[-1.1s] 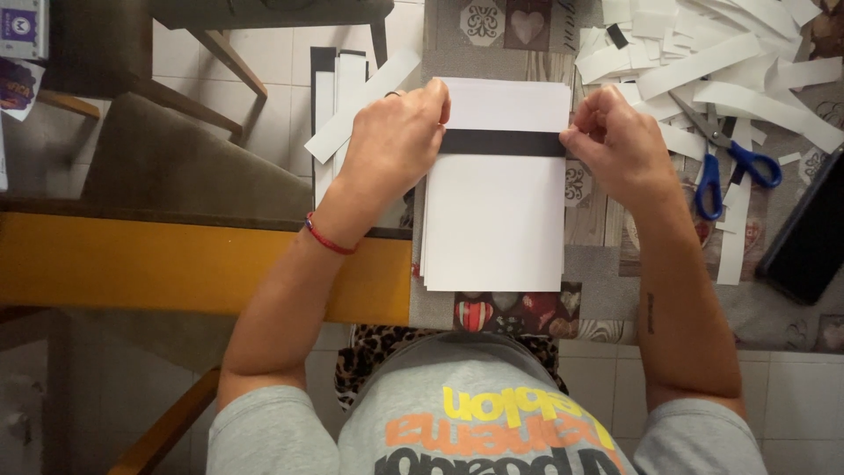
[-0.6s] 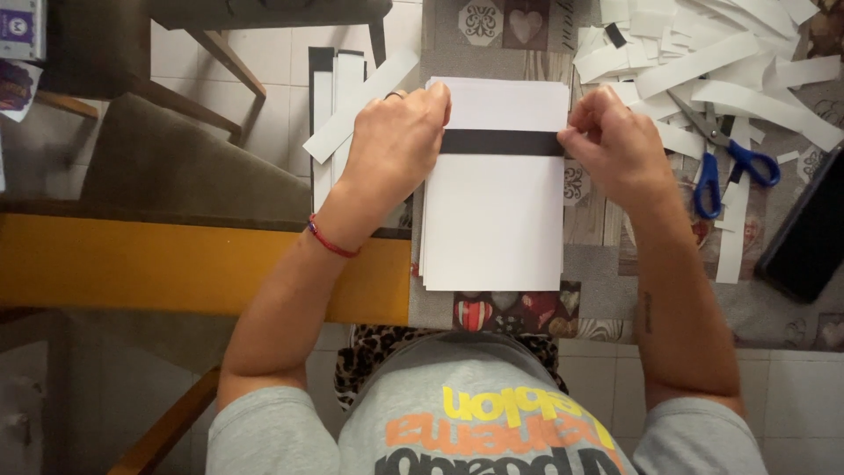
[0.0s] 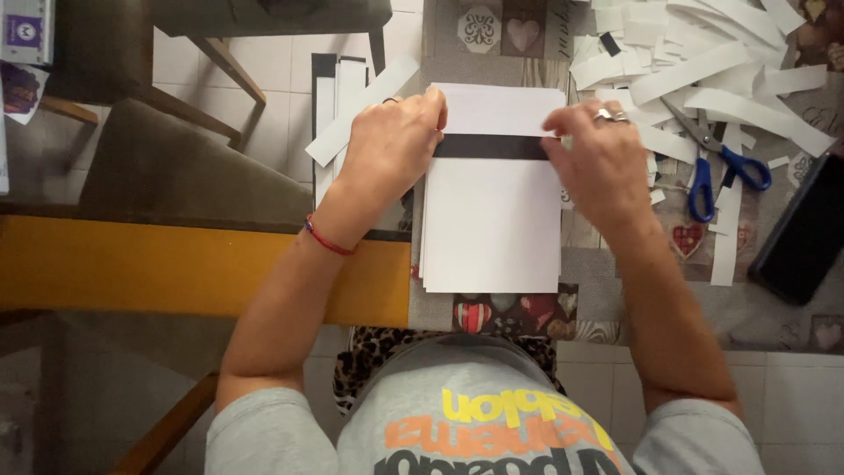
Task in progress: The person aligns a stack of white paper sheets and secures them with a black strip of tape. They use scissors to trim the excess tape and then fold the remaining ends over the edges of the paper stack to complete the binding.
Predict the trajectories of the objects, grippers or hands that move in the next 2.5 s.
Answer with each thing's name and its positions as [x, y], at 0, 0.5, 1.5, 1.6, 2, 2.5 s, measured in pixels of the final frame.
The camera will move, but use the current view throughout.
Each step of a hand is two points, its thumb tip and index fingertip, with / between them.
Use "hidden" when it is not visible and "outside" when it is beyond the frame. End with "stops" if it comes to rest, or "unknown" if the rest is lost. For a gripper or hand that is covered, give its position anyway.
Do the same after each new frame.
left hand: [430, 129]/[427, 125] [425, 140]/[428, 135] [448, 154]/[449, 135] [435, 152]/[442, 134] [431, 147]/[441, 135] [430, 102]/[426, 108]
right hand: [542, 142]/[548, 130] [550, 154]/[544, 137] [503, 156]/[498, 142] [529, 154]/[524, 140] [524, 231]/[517, 188] [519, 278]/[495, 262]

